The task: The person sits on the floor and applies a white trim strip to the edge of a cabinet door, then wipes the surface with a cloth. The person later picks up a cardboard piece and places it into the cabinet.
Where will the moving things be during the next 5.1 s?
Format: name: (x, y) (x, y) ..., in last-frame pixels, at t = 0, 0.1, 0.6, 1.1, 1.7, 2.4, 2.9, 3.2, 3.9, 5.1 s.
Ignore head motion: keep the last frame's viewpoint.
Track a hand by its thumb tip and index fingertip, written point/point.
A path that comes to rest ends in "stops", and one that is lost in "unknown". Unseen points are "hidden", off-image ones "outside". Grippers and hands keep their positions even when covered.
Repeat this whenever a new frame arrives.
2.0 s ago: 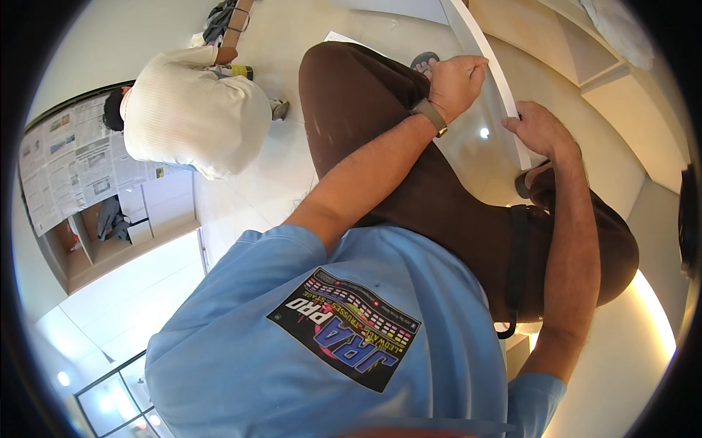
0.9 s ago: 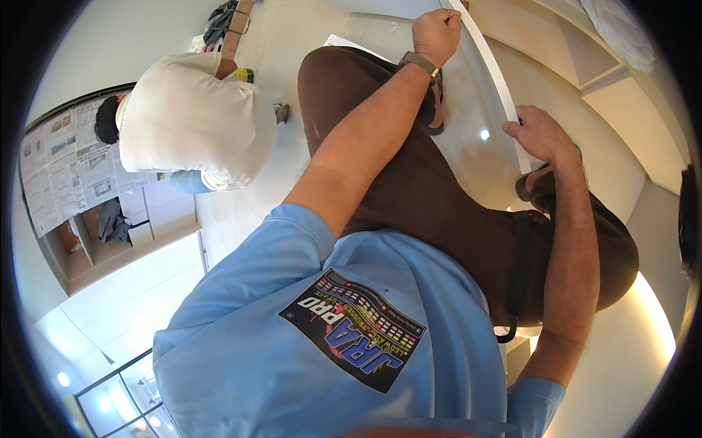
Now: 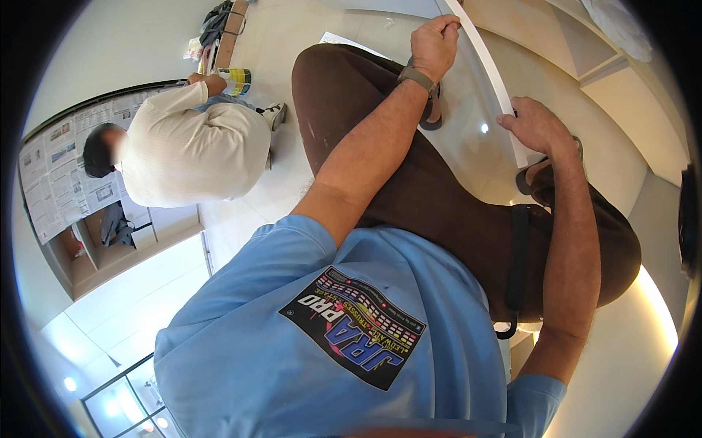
left hand: (453, 26)/(457, 21) (454, 28)/(459, 24) (465, 44)/(470, 40) (477, 68)/(481, 64) (473, 59)/(475, 54) (477, 66)/(481, 61) (484, 76)/(487, 73) (487, 85)/(490, 81) (493, 91)/(496, 85) (465, 44)/(478, 36)
right hand: (502, 118)/(515, 121) (502, 119)/(515, 120) (503, 119)/(516, 119) (504, 118)/(516, 120) (501, 118)/(513, 120) (504, 117)/(515, 118) (505, 118)/(516, 118) (506, 118)/(517, 118) (506, 117)/(518, 116) (488, 141)/(487, 131)

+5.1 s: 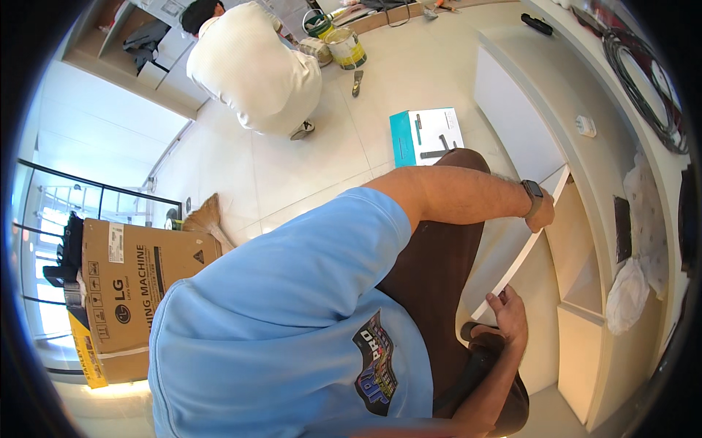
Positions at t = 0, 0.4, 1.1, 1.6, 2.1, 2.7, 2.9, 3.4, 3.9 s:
left hand: (532, 225)/(542, 226) (537, 235)/(539, 226) (530, 231)/(533, 223) (538, 231)/(539, 221) (542, 236)/(543, 224) stops
right hand: (491, 296)/(493, 288) (493, 284)/(499, 286) (489, 274)/(495, 279) stops

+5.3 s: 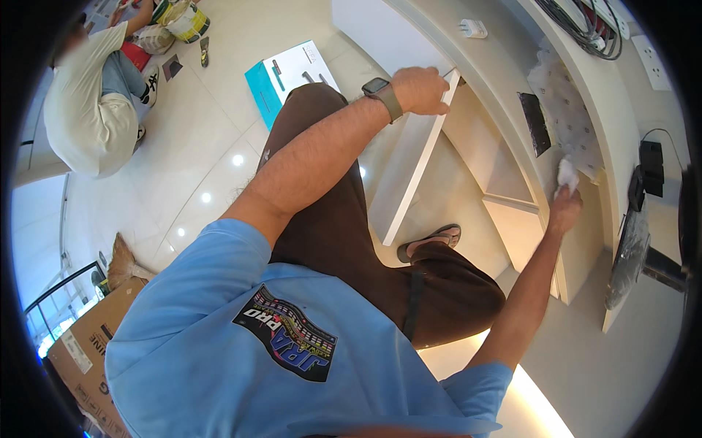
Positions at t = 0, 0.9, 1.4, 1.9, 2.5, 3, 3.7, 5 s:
white cloth: (567, 175) (424, 140) (448, 110) (434, 124) (428, 142) (406, 189) (405, 181) (431, 145)
left hand: (444, 111)/(442, 90) (458, 68)/(457, 50) (457, 71)/(452, 53) (456, 71)/(452, 55) (455, 78)/(451, 67) (452, 119)/(450, 103) (428, 144)/(430, 143) (446, 122)/(451, 110)
right hand: (562, 184)/(570, 186) (418, 153)/(440, 130) (441, 97)/(457, 79) (427, 139)/(447, 114) (419, 159)/(441, 131) (400, 210)/(421, 179) (401, 200)/(423, 172) (426, 149)/(454, 133)

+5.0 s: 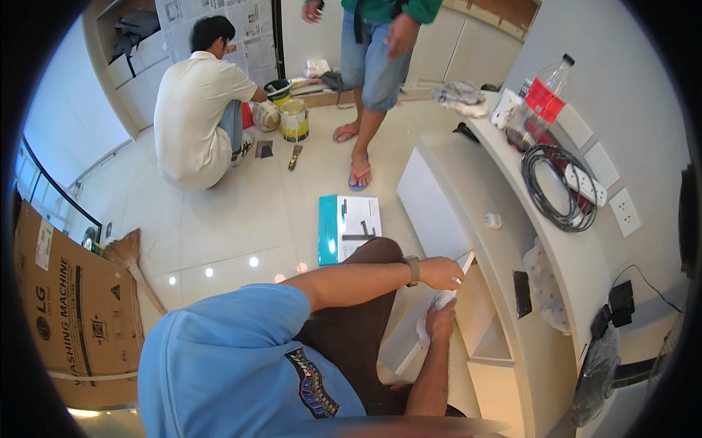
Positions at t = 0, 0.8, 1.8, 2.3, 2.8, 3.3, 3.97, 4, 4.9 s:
white cloth: (438, 307) (439, 323) (451, 301) (459, 307) (463, 306) (461, 297) stops
paint-stained wooden stool: hidden hidden hidden (254, 347) (270, 298) (284, 272) stops
left hand: (454, 287)/(460, 280) (427, 245)/(428, 240) (275, 338)/(266, 337) (252, 301)/(246, 294) (270, 242)/(267, 239) (377, 220)/(378, 213) (446, 253)/(445, 246) (449, 252)/(448, 245) (430, 232)/(427, 228)
right hand: (433, 308)/(457, 300) (431, 329)/(456, 316) (447, 307)/(467, 289) (457, 313)/(471, 292) (461, 313)/(472, 292) (460, 307)/(472, 285) (458, 303)/(471, 282) (458, 302)/(470, 282) (455, 309)/(469, 288)

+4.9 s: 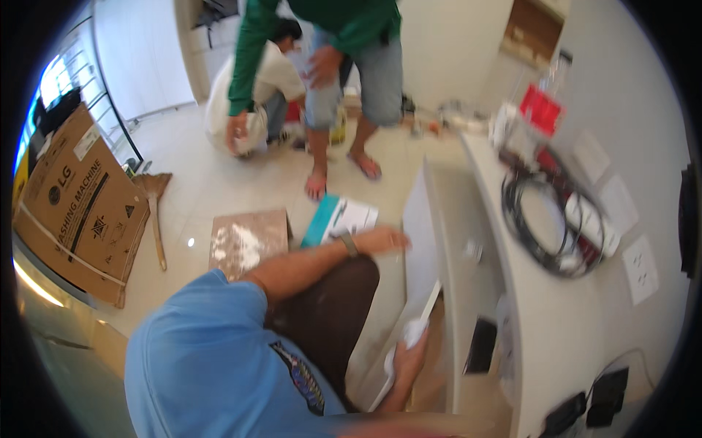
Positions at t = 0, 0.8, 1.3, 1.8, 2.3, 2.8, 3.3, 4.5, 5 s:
white cloth: (411, 334) (556, 325) (502, 380) outside outside outside outside hidden hidden
paint-stained wooden stool: (250, 241) (264, 232) (585, 179) stops
left hand: (397, 250)/(399, 248) (303, 275)/(302, 270) (290, 305)/(290, 297) (222, 410)/(223, 412) (180, 347)/(187, 345) (186, 314)/(189, 322) (272, 125)/(289, 118) (544, 12)/(555, 13) (529, 12)/(534, 11)
right hand: (401, 344)/(427, 328) (546, 334)/(578, 316) (483, 401)/(505, 385) outside outside (331, 409)/(326, 405) (336, 311)/(339, 315) (509, 199)/(503, 202) (518, 207)/(514, 207)

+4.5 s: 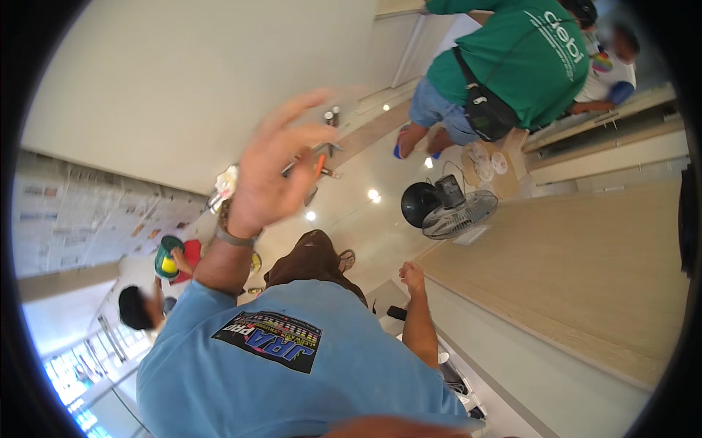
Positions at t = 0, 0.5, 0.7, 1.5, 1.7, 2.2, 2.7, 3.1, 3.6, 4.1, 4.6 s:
left hand: (301, 155)/(328, 130) (302, 4)/outside outside outside outside outside (393, 76)/(392, 78) (414, 104)/(409, 109) (438, 101)/(436, 107) (442, 100)/(432, 110) (447, 98)/(437, 106)
right hand: (404, 265)/(401, 264) (418, 257)/(414, 258) (415, 237)/(411, 237) (446, 202)/(441, 204) (449, 195)/(445, 196) (460, 182)/(455, 185) (473, 179)/(468, 180) (510, 176)/(507, 176) (517, 148)/(513, 151) (502, 146)/(499, 149) (488, 155)/(485, 159)

